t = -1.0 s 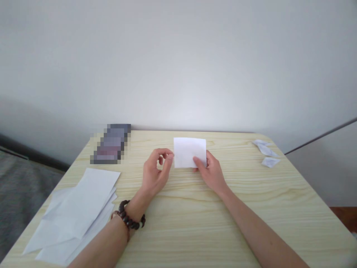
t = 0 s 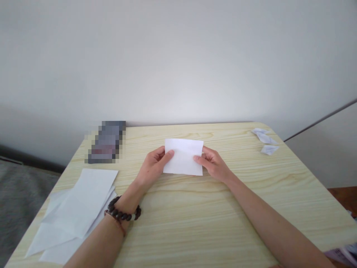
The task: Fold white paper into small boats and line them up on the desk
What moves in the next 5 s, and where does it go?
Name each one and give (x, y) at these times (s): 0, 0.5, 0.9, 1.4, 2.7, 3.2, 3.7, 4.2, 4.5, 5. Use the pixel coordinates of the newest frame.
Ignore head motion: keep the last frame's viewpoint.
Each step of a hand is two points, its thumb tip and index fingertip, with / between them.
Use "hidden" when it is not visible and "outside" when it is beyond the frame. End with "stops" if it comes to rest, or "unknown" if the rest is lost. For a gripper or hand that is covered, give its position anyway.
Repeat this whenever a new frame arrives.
left hand: (177, 153)/(177, 154) (178, 156)/(178, 157) (181, 162)/(183, 155) (176, 153)/(175, 150) (181, 159)/(180, 160) (174, 151)/(179, 153) (179, 155)/(179, 154) stops
right hand: (193, 158)/(187, 152) (193, 157)/(188, 153) (194, 153)/(194, 153) (193, 160)/(194, 155) (194, 158)/(189, 156) (199, 160)/(186, 159) (191, 159)/(189, 156) stops

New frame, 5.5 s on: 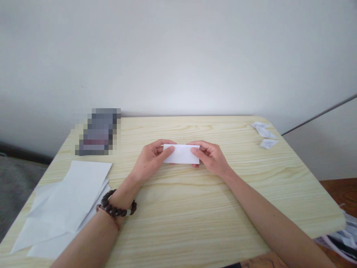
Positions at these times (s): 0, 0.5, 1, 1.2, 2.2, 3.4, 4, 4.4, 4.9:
small folded white paper: (181, 154) (179, 158) (180, 159) (183, 160) (178, 160) (189, 159) (187, 162) (185, 159) (181, 159)
left hand: (178, 148)/(176, 146) (178, 149)/(175, 149) (178, 150)/(177, 152) (181, 156)/(181, 156) (176, 153)/(177, 155) (172, 156)/(173, 157) (177, 157)/(180, 160) (175, 156)/(176, 160) (176, 155)/(179, 154)
right hand: (191, 150)/(186, 147) (189, 154)/(184, 151) (187, 156)/(183, 152) (187, 157)/(183, 156) (193, 156)/(193, 158) (194, 154)/(192, 156) (192, 156)/(191, 158) (193, 150)/(192, 153) (188, 152)/(187, 152)

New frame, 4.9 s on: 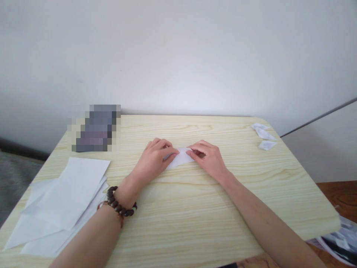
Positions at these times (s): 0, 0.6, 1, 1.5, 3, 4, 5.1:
small folded white paper: (180, 158) (176, 156) (176, 156) (177, 157) (178, 154) (178, 167) (177, 169)
left hand: (175, 154)/(178, 153) (173, 151)/(178, 146) (173, 153)/(179, 149) (173, 153)/(180, 148) (178, 154)/(178, 146) (181, 160)/(184, 161) (175, 160)/(176, 164)
right hand: (188, 152)/(186, 151) (186, 158)/(180, 155) (186, 158)/(180, 156) (186, 157)/(181, 156) (196, 152)/(191, 155) (187, 160)/(187, 166) (197, 154)/(197, 164)

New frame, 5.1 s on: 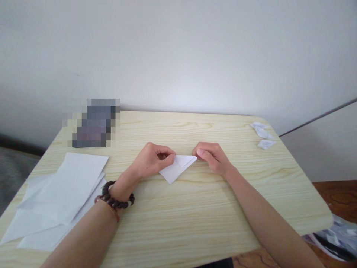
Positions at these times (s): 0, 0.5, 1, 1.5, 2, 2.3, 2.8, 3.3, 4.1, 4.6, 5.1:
small folded white paper: (175, 166) (180, 170) (180, 152) (181, 146) stops
left hand: (174, 157)/(175, 162) (178, 159)/(178, 165) (175, 149)/(177, 148) (175, 145)/(175, 142) (176, 150)/(178, 148) (177, 156)/(181, 153) (179, 153)/(178, 151) (180, 156)/(180, 156) (181, 158)/(186, 155) stops
right hand: (196, 152)/(196, 161) (193, 153)/(197, 160) (195, 149)/(194, 142) (192, 155)/(184, 149) (190, 150)/(188, 150) (190, 148)/(191, 150) (190, 153)/(188, 153) (190, 145)/(193, 148) (189, 145)/(193, 148) (189, 145)/(193, 148) (189, 150)/(192, 144)

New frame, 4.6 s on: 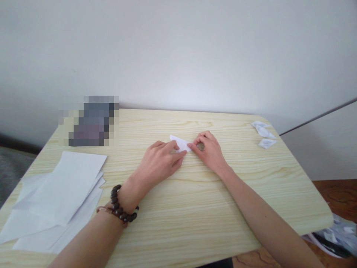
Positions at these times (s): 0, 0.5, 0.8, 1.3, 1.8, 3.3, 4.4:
left hand: (181, 157)/(184, 155) (183, 157)/(185, 155) (183, 156)/(185, 155) (183, 157)/(185, 157) (182, 157)/(184, 156) (178, 151)/(178, 141) (175, 150)/(177, 148)
right hand: (189, 144)/(194, 147) (189, 149)/(192, 143) (195, 147)/(194, 142) (192, 148)/(193, 142) (191, 148)/(193, 141) (186, 149)/(183, 148) (186, 151)/(183, 150)

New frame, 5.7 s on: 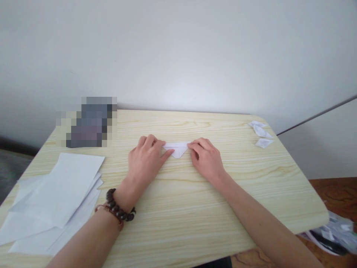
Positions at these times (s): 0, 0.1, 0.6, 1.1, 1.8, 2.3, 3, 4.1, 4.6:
small folded white paper: (178, 149) (178, 149) (177, 150) (177, 152) (177, 152) (178, 153) (179, 156) (179, 152) (179, 150)
left hand: (171, 150)/(166, 145) (170, 150)/(166, 141) (171, 150)/(170, 142) (170, 149)/(170, 145) (171, 146)/(171, 147) (175, 150)/(173, 150) (173, 154)/(175, 154) (175, 151)/(173, 148) (175, 149)/(174, 150)
right hand: (194, 149)/(186, 148) (191, 148)/(185, 147) (185, 151)/(182, 151) (186, 151)/(184, 150) (187, 150)/(185, 150) (187, 151)/(186, 150) (189, 155)/(185, 158) (187, 150)/(185, 149) (187, 149)/(187, 149)

